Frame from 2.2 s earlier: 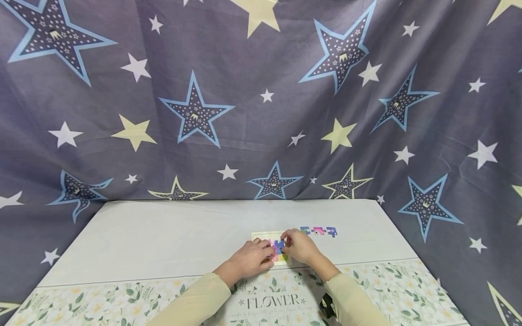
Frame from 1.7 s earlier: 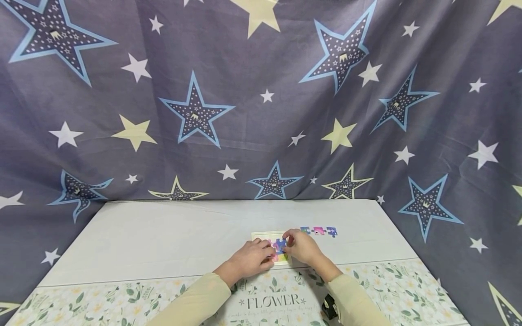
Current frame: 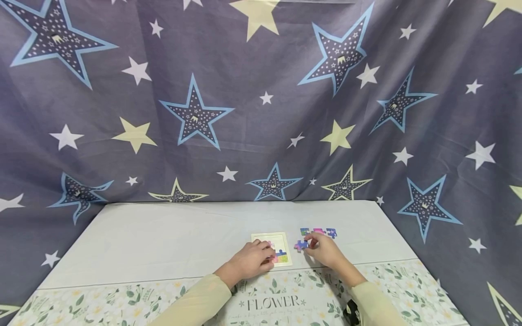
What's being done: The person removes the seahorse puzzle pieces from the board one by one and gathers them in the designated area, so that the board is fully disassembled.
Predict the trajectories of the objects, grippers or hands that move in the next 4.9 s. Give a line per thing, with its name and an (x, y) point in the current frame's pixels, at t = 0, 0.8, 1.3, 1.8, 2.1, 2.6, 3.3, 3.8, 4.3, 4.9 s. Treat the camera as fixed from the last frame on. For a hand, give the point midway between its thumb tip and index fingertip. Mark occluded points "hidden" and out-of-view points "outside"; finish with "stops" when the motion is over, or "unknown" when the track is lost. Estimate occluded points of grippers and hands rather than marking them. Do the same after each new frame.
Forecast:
dark blue puzzle piece: (301, 245) (312, 247) (323, 246) (333, 246) stops
right hand: (299, 244) (310, 244) (320, 245) (330, 244) stops

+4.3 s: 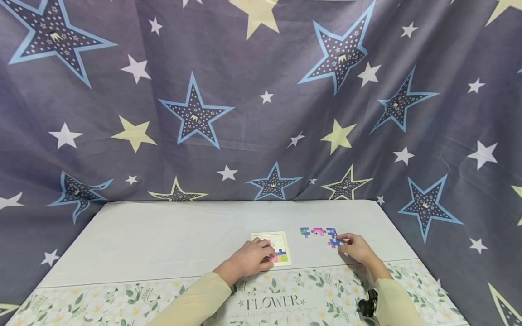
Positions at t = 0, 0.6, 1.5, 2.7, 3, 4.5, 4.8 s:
left hand: (270, 258) (270, 259) (270, 258) (260, 255) stops
right hand: (332, 243) (332, 242) (332, 242) (299, 239) (287, 241) (268, 246) (268, 246)

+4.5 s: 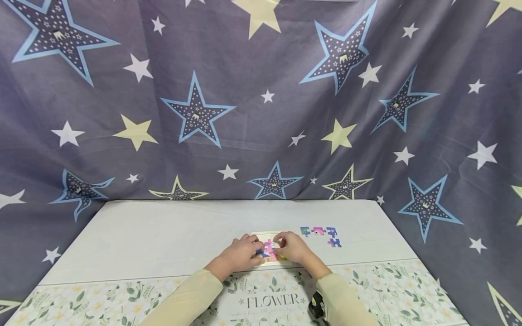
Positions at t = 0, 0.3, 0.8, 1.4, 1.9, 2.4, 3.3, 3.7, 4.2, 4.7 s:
pink puzzle piece: (269, 246) (269, 246) (269, 247) (269, 247) (266, 255) (266, 253) (276, 252) (285, 251) (295, 252) (302, 253)
right hand: (268, 245) (269, 245) (269, 246) (269, 245) (266, 253) (266, 250) (275, 250) (284, 249) (293, 250) (300, 250)

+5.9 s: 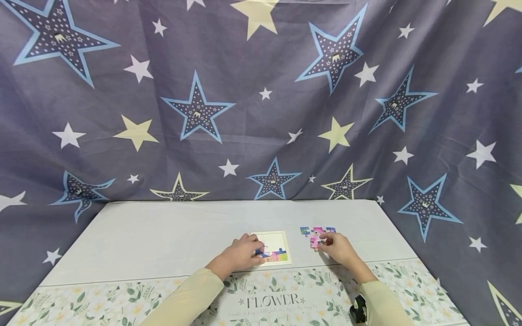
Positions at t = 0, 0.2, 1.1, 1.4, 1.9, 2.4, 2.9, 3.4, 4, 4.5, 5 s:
right hand: (313, 241) (314, 240) (319, 241) (319, 241) (318, 240) (318, 240) (318, 239) (317, 240) (304, 237) (293, 240) (284, 241)

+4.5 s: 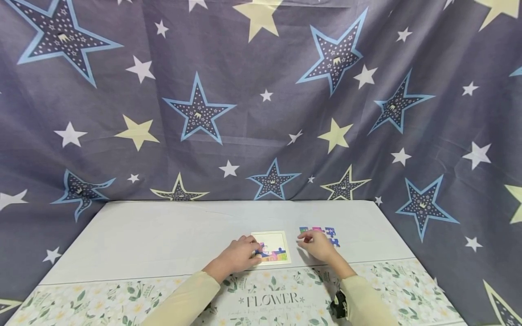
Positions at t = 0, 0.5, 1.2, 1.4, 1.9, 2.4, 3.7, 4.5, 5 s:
right hand: (293, 240) (284, 241) (269, 243) (265, 244) (261, 248) (261, 249) (262, 246) (262, 245) (265, 242)

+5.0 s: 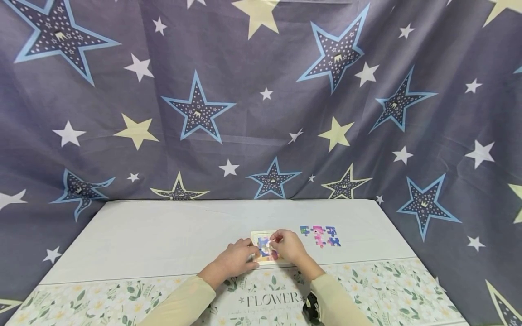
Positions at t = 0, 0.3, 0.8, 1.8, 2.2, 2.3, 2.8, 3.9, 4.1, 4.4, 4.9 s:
light blue and white puzzle piece: (263, 243) (267, 242) (275, 243) (290, 244) (297, 244) (298, 244) (304, 244) stops
right hand: (266, 242) (269, 241) (277, 241) (291, 243) (298, 242) (300, 242) (307, 242) stops

